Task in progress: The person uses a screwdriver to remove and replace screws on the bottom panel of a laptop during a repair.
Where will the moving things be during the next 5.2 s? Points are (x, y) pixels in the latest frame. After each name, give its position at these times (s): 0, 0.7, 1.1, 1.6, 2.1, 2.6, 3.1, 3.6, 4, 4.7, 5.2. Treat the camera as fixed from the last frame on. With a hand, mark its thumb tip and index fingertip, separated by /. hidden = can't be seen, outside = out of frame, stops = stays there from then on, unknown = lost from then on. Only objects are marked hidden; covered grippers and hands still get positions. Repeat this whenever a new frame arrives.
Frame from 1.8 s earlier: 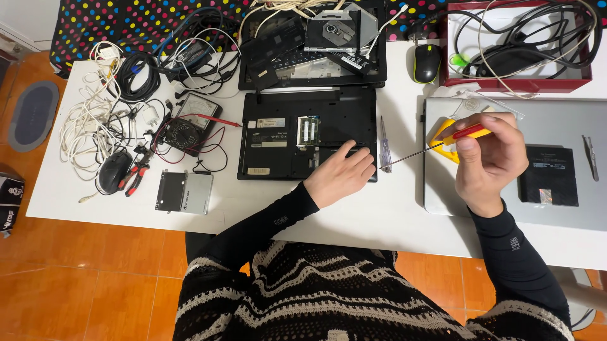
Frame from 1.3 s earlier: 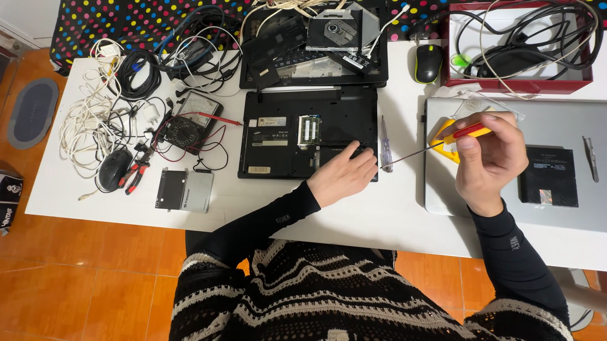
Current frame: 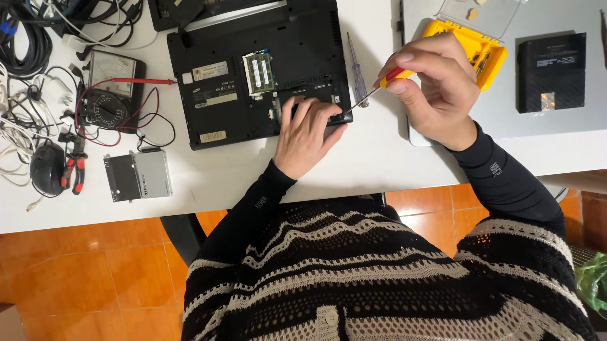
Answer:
yellow and red screwdriver: (384, 82) (378, 87) (381, 89) (378, 89) (380, 80) (382, 80) (382, 80) (369, 90) (340, 104) (335, 112) (338, 111)
right hand: (391, 82)/(400, 58) (382, 89)/(391, 65) (383, 92)/(396, 69) (380, 91)/(388, 69) (384, 84)/(391, 54) (388, 82)/(392, 52) (387, 83)/(392, 52) (377, 91)/(372, 65) (345, 106)/(327, 87) (342, 116)/(318, 102) (348, 123)/(322, 108)

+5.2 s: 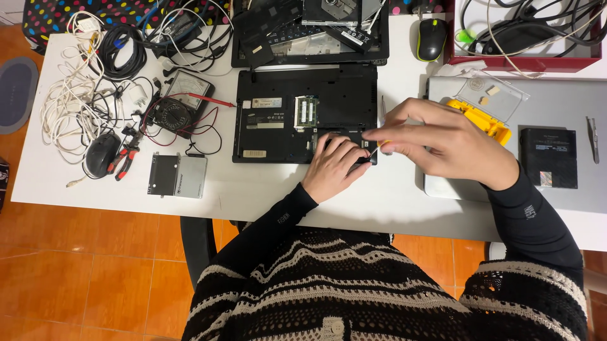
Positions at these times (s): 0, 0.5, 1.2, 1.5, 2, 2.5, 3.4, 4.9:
yellow and red screwdriver: (380, 145) (381, 146) (383, 143) (386, 143) (382, 146) (383, 145) (391, 141) (391, 135)
right hand: (386, 156)/(370, 139) (388, 154)/(370, 137) (389, 152)/(370, 134) (391, 150)/(372, 134) (388, 156)/(371, 137) (390, 152)/(373, 137) (394, 149)/(377, 130) (396, 135)/(381, 122)

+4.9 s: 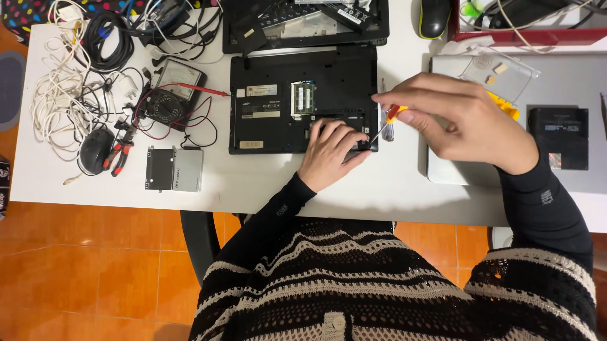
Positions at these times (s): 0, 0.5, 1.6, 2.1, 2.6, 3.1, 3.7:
yellow and red screwdriver: (391, 118) (386, 125) (392, 119) (383, 132) (391, 123) (395, 127) (446, 116)
left hand: (368, 154)/(362, 139) (367, 154)/(361, 140) (364, 150)/(361, 142) (367, 152)/(359, 144) (361, 147)/(358, 138) (360, 147)/(358, 137) (354, 147)/(354, 141)
right hand: (396, 118)/(379, 105) (390, 132)/(376, 115) (399, 118)/(381, 110) (390, 134)/(378, 121) (392, 132)/(376, 108) (403, 132)/(387, 115) (459, 115)/(451, 89)

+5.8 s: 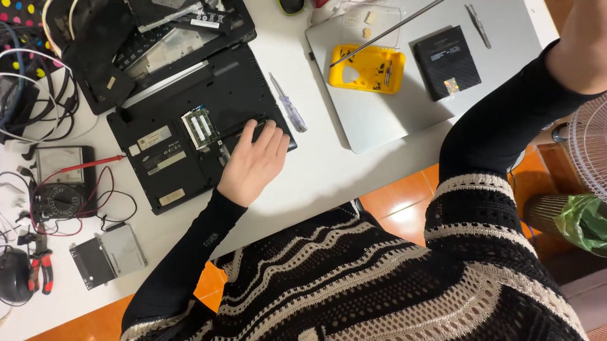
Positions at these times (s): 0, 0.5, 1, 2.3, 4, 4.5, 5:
yellow and red screwdriver: hidden hidden (310, 91) (309, 109) (378, 43) (371, 47) (359, 55)
left hand: (272, 147)/(271, 143) (279, 153)/(276, 147) (295, 164)/(276, 149) (291, 164)/(277, 157) (383, 105)/(383, 96) (329, 106)/(333, 88) (215, 187)/(181, 165)

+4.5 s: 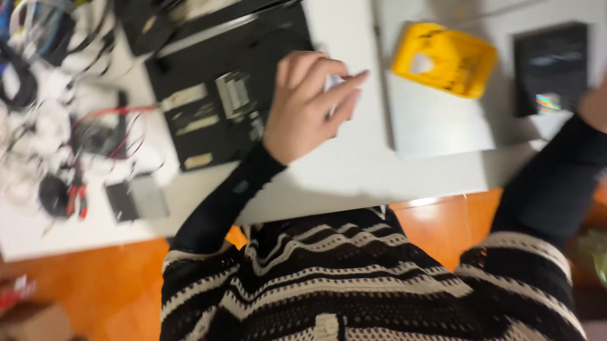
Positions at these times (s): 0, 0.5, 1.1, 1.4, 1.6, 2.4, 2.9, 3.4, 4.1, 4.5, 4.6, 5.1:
yellow and red screwdriver: (410, 25) (396, 38) (318, 71) (322, 69) (314, 75) (339, 117) (330, 124) (329, 122) (326, 122) (237, 91) (189, 116) (172, 152)
left hand: (352, 97)/(360, 77) (220, 166)/(185, 141) (226, 162)/(174, 137) (190, 148)/(167, 127) (183, 144)/(156, 127) (179, 140)/(151, 123) (178, 141)/(152, 125) (178, 139)/(152, 124) (179, 138)/(156, 122) (209, 150)/(176, 131) (224, 160)/(186, 136) (227, 167)/(194, 146)

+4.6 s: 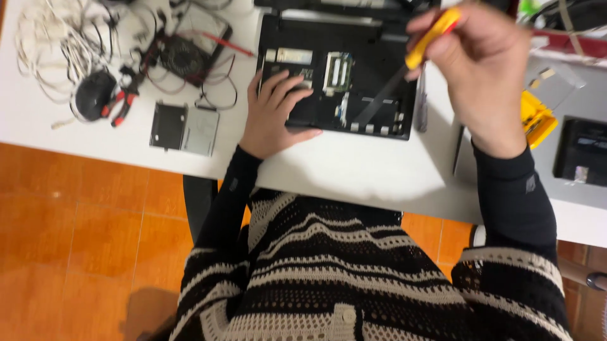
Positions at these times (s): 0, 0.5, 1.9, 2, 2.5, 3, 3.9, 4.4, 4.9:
yellow and red screwdriver: (419, 53) (333, 85) hidden hidden hidden hidden (307, 97) (317, 89) (319, 87)
left hand: (317, 127)/(305, 90) (314, 135)/(304, 102) (311, 129)/(303, 98) (311, 130)/(304, 101) (313, 131)/(305, 95) (314, 130)/(305, 92) (315, 130)/(301, 97) (314, 137)/(306, 105) (315, 138)/(307, 105)
right hand: (431, 40)/(417, 35) (330, 80)/(333, 74) (310, 110)/(275, 102) (299, 116)/(274, 101) (292, 116)/(276, 101) (293, 110)/(276, 91) (308, 99)/(283, 84) (314, 89)/(301, 68) (320, 86)/(306, 66)

